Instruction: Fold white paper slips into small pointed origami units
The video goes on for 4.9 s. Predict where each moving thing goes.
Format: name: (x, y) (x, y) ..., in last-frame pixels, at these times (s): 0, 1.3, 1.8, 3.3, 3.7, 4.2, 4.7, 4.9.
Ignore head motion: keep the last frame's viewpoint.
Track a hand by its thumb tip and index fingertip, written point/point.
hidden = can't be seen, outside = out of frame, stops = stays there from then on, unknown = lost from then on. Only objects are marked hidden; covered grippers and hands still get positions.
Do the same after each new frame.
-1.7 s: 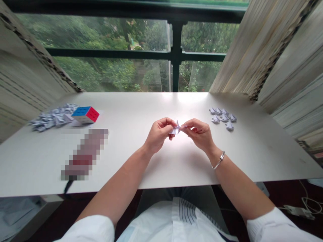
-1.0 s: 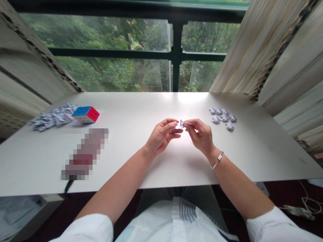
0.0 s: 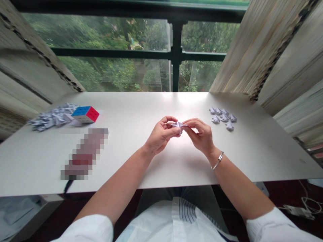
small white folded origami paper: (179, 125) (180, 124) (180, 126) (179, 136) (178, 135) (179, 132) (181, 128) (180, 128)
left hand: (182, 130)/(177, 123) (181, 126)/(179, 124) (180, 130)/(181, 130) (181, 129)/(179, 130) (180, 127)/(178, 128) (180, 128)/(179, 126) stops
right hand: (185, 128)/(183, 128) (181, 127)/(181, 127) (181, 127)/(182, 128) (177, 131)/(181, 132) (178, 130)/(181, 134) (180, 129)/(182, 131) (183, 125)/(184, 127) (182, 126)/(183, 127)

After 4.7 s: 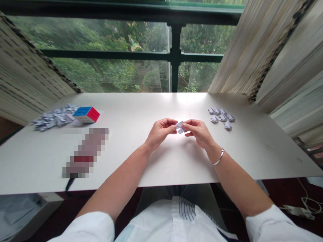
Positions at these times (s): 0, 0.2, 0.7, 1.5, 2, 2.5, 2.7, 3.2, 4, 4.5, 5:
left hand: (179, 127)/(178, 124) (177, 126)/(176, 124) (179, 127)/(177, 125) (177, 124)/(173, 126) (178, 125)/(175, 125) (179, 128)/(176, 123) (178, 126)/(174, 121) (180, 130)/(177, 124) (182, 129)/(176, 130) (182, 128)/(176, 127) (181, 127)/(173, 128)

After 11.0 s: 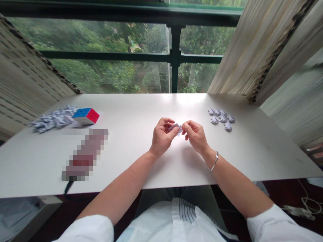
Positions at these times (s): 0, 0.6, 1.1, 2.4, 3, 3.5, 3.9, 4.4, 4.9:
left hand: (180, 129)/(174, 124) (179, 127)/(176, 124) (179, 129)/(177, 126) (179, 134)/(178, 132) (181, 130)/(176, 129) (179, 127)/(173, 127) (179, 127)/(174, 127) (179, 126)/(177, 126) (179, 127)/(177, 128)

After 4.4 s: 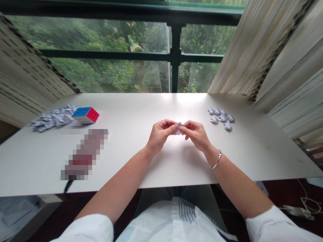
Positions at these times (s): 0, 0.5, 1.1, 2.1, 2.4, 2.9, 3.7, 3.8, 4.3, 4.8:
left hand: (179, 126)/(177, 126) (179, 126)/(177, 128) (180, 126)/(177, 128) (180, 127)/(176, 125) (176, 123)/(171, 119) (179, 126)/(175, 122) (180, 131)/(177, 127) stops
right hand: (179, 128)/(182, 131) (180, 126)/(181, 129) (178, 128)/(180, 131) (179, 127)/(181, 129) (179, 126)/(180, 127) (181, 126)/(183, 124) (183, 126)/(184, 126) (183, 126)/(184, 126) (180, 128)/(181, 130) (181, 128)/(180, 129)

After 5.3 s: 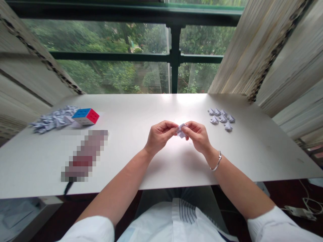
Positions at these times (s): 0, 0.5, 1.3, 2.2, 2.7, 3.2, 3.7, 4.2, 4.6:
small white folded origami paper: (181, 130) (179, 131) (179, 129) (178, 125) (179, 121) stops
left hand: (180, 131)/(177, 128) (179, 128)/(176, 129) (178, 127)/(177, 127) (176, 124)/(169, 123) (179, 127)/(176, 120) (179, 127)/(176, 123) (179, 127)/(176, 123) (178, 127)/(176, 124) (178, 127)/(174, 125)

